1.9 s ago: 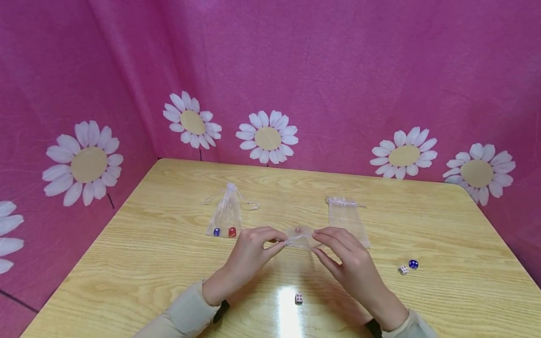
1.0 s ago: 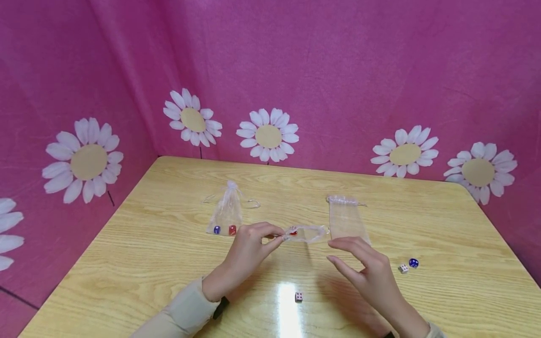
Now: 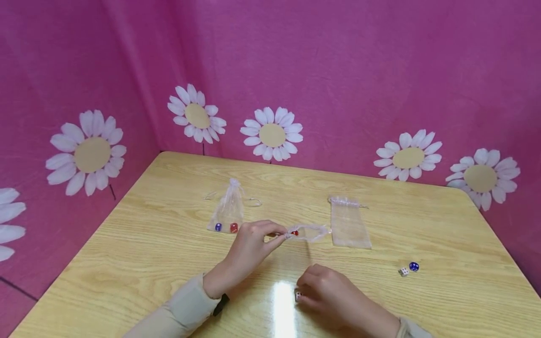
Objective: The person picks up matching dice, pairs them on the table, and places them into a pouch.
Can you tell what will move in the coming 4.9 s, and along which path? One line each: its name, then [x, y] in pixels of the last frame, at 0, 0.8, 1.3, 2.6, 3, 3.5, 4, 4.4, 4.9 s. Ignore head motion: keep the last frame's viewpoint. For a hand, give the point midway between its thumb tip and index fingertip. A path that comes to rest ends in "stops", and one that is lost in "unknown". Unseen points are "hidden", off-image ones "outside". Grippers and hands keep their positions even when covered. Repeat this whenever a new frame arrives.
white die: [298, 296] [298, 283] [320, 252] [305, 239] [302, 242] [304, 241] [306, 240] [306, 240] [305, 245]
left hand: [290, 232] [291, 233] [292, 233] [290, 231] [288, 227] [287, 221] [280, 219] [273, 211] [266, 205]
right hand: [299, 289] [299, 279] [320, 249] [326, 232] [326, 230] [326, 232] [329, 230] [335, 225] [345, 220]

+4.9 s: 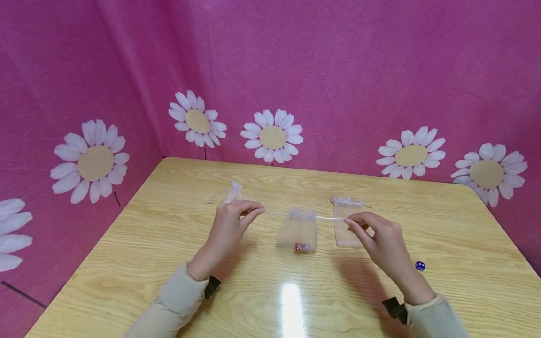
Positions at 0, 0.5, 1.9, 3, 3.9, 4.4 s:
sheer drawstring pouch: [298, 231] [298, 224] [292, 224] [295, 217] stops
white die: [307, 247] [305, 236] [301, 243] [301, 237] hidden hidden
left hand: [267, 207] [259, 201] [259, 194] [284, 206] [348, 227] [355, 229]
right hand: [347, 221] [355, 215] [340, 204] [332, 229] [381, 251] [405, 246]

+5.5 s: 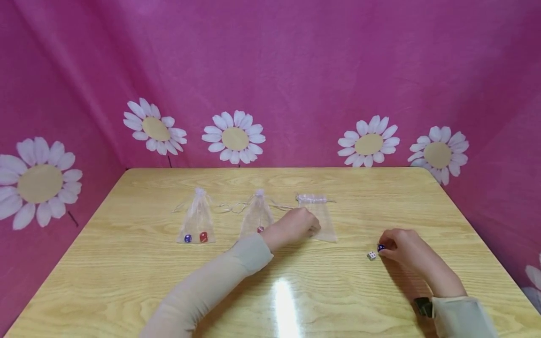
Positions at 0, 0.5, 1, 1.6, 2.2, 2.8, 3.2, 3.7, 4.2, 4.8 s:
blue die: [381, 248] [367, 241] [323, 260] [283, 301] stops
white die: [372, 255] [372, 255] [372, 255] [372, 255] [372, 255] [372, 255] [371, 255] [371, 255] [363, 251] [327, 272]
right hand: [378, 247] [363, 243] [322, 259] [287, 297] [287, 296] [329, 257] [356, 247] [364, 253] [359, 250] [325, 271]

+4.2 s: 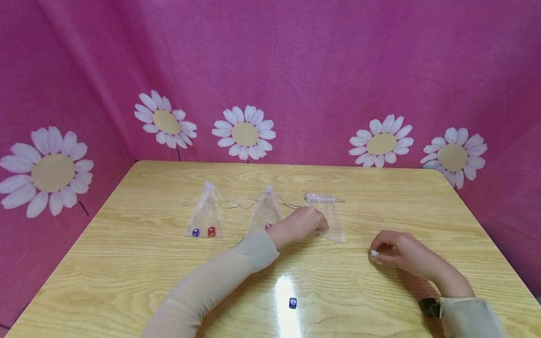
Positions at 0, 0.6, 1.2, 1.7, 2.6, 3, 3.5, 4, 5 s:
sheer drawstring pouch: [325, 217] [325, 217] [325, 217] [325, 217] [325, 225] [324, 221] [318, 209] [309, 203] [300, 221]
white die: [374, 253] [337, 273] [308, 298] [304, 302] stops
left hand: [315, 225] [318, 228] [316, 225] [315, 224] [319, 235] [314, 223] [311, 210] [303, 209] [298, 232]
right hand: [369, 252] [335, 272] [308, 294] [304, 299] [311, 281] [313, 276] [316, 267] [324, 243] [315, 210]

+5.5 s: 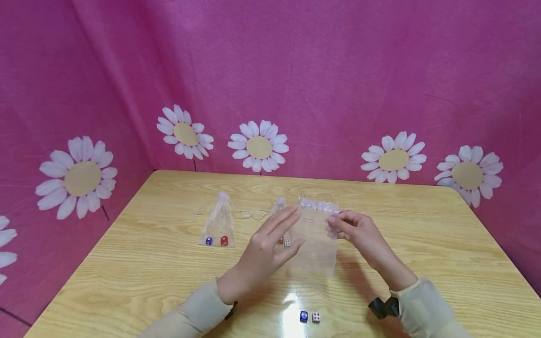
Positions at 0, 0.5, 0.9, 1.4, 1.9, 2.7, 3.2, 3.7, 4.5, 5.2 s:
sheer drawstring pouch: [314, 236] [310, 242] [307, 246] [309, 249] [297, 251] [295, 257] [293, 264] [294, 266] stops
left hand: [305, 226] [285, 204] [290, 216] [292, 228] [287, 233] [288, 244] [289, 253] [284, 255] [288, 253] [289, 255]
right hand: [329, 219] [325, 225] [321, 232] [321, 236] [321, 241] [315, 252] [308, 262] [323, 255] [318, 298] [314, 312]

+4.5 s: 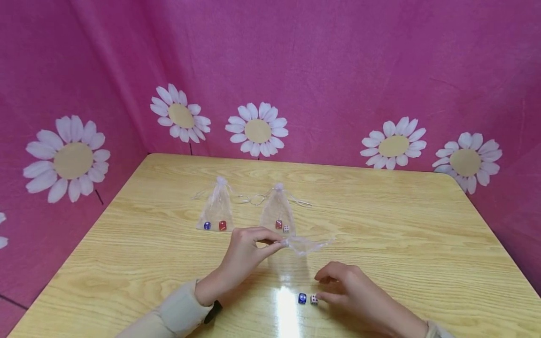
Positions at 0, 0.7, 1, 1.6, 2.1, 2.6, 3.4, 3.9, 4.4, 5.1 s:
white die: [314, 300] [313, 299] [314, 297] [327, 275] [326, 255] [307, 246] [290, 250] hidden hidden hidden
right hand: [317, 283] [313, 296] [312, 294] [327, 274] [326, 253] [307, 243] [317, 241] [343, 246] [323, 269] [301, 294]

